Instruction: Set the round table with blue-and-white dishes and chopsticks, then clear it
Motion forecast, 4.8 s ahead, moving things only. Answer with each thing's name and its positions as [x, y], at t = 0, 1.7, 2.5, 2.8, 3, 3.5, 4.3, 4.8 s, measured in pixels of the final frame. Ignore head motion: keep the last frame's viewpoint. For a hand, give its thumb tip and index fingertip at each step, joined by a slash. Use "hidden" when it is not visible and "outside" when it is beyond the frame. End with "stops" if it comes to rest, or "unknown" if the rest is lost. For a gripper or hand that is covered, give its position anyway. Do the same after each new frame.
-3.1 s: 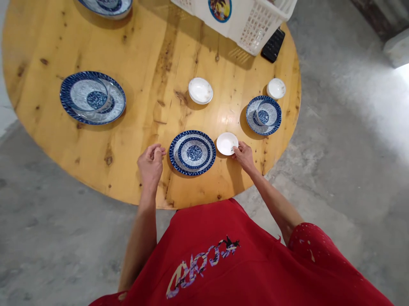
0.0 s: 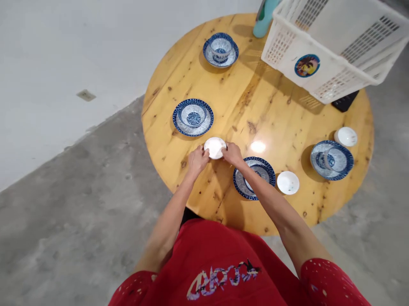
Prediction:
small white saucer: [215, 147] [234, 127] [236, 133] [236, 133] [236, 133] [236, 134] [239, 128] [224, 93]
left hand: [208, 150]/[208, 151] [223, 131]/[223, 130] [202, 149]/[203, 150] stops
right hand: [224, 149]/[222, 151] [245, 134]/[243, 136] [243, 137]/[242, 139] [244, 137]/[242, 139] [243, 138]/[242, 139] [244, 138]/[242, 139] [247, 132]/[244, 134] [230, 101]/[229, 102]

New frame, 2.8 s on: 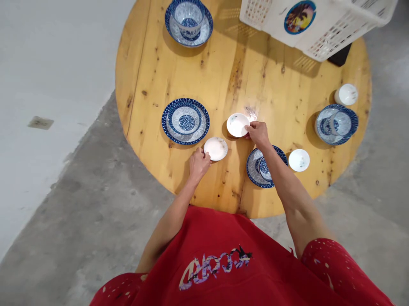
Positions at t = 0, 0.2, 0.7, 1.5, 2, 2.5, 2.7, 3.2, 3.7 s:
small white saucer: [238, 125] [238, 125] [238, 126] [242, 121] [217, 86] [180, 66] [180, 64] [179, 63] [180, 58]
right hand: [246, 127]/[245, 129] [246, 127]/[244, 129] [246, 127]/[244, 129] [251, 123]/[247, 125] [226, 91]/[223, 93] [192, 77]/[189, 75] [190, 76]/[188, 74] [189, 74]/[188, 72] [191, 70]/[193, 73]

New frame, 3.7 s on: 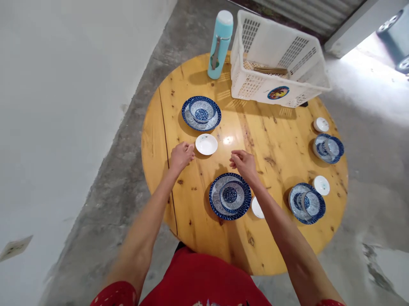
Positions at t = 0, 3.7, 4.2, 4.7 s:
left hand: [193, 145]/[193, 151] [382, 163]/[380, 166] [379, 133]/[377, 136] [371, 124]/[367, 126]

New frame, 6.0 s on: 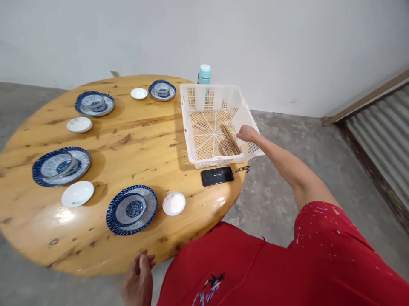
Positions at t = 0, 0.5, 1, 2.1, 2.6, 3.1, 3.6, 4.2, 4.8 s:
bundle of wooden chopsticks: [231, 140] [232, 139] hidden [251, 108] [206, 191] [205, 205] [202, 199] [172, 212] [168, 216]
left hand: [145, 257]/[147, 253] [158, 252]/[159, 252] [160, 251]/[160, 252] [159, 238]/[160, 235] [210, 209]/[193, 184] [213, 203]/[214, 203] [213, 197]/[210, 202] [174, 205]/[180, 204] [168, 208]/[173, 205]
right hand: [238, 136]/[240, 136] [228, 143]/[231, 140] unknown

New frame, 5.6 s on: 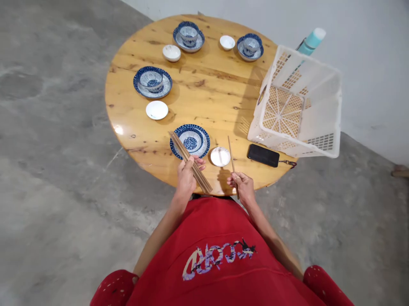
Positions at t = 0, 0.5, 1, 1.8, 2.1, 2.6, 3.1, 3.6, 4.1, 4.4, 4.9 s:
bundle of wooden chopsticks: [190, 162] [180, 169] [167, 171] [109, 136] [110, 145] [114, 142] [111, 142] [115, 142] [118, 142] [121, 141] [151, 139]
pair of wooden chopsticks: [233, 167] [226, 162] [226, 160] [223, 154] [221, 155] [221, 156] [221, 157] [220, 159] stops
left hand: [194, 155]/[196, 158] [185, 163]/[187, 167] [173, 164]/[174, 167] [116, 136]/[122, 141] [118, 143]/[123, 147] [122, 140]/[126, 144] [119, 140]/[123, 144] [123, 141]/[127, 145] [125, 141]/[129, 145] [129, 139]/[134, 143] [153, 136]/[159, 140]
right hand: [233, 173]/[232, 177] [225, 170]/[224, 173] [226, 171]/[226, 171] [220, 164]/[222, 164] [219, 162]/[221, 161] [218, 164]/[220, 162] [229, 164]/[232, 164] [217, 174]/[215, 175] [214, 172]/[212, 174] [218, 171]/[219, 170] [156, 159]/[161, 158]

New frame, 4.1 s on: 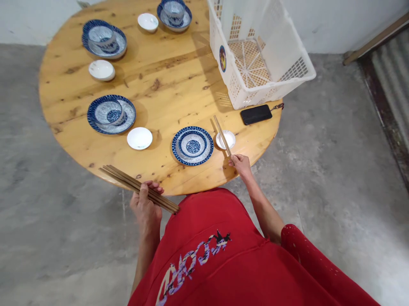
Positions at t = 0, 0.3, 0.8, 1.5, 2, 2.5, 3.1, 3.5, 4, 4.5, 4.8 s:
bundle of wooden chopsticks: [141, 189] [144, 185] [170, 165] [169, 183] [86, 216] outside outside [8, 145] [71, 120] [12, 78] [9, 82]
pair of wooden chopsticks: hidden hidden hidden [178, 180] [116, 213] [35, 259] [23, 214] [46, 150] [95, 141] [129, 147] [132, 144]
left hand: [147, 183]/[150, 184] [150, 178]/[154, 180] [172, 160]/[177, 161] [168, 172]/[175, 171] [83, 206]/[109, 196] outside/[36, 234] outside/[22, 199] [26, 142]/[44, 147] [75, 124]/[83, 132] [21, 85]/[35, 94] [17, 89]/[35, 95]
right hand: [231, 155]/[229, 158] [238, 151]/[236, 150] [187, 177]/[188, 174] [183, 187]/[189, 191] [122, 227]/[135, 224] [38, 277]/[61, 269] [19, 226]/[43, 226] [54, 169]/[61, 171] [82, 151]/[86, 158] [120, 151]/[122, 157] [121, 149]/[128, 154]

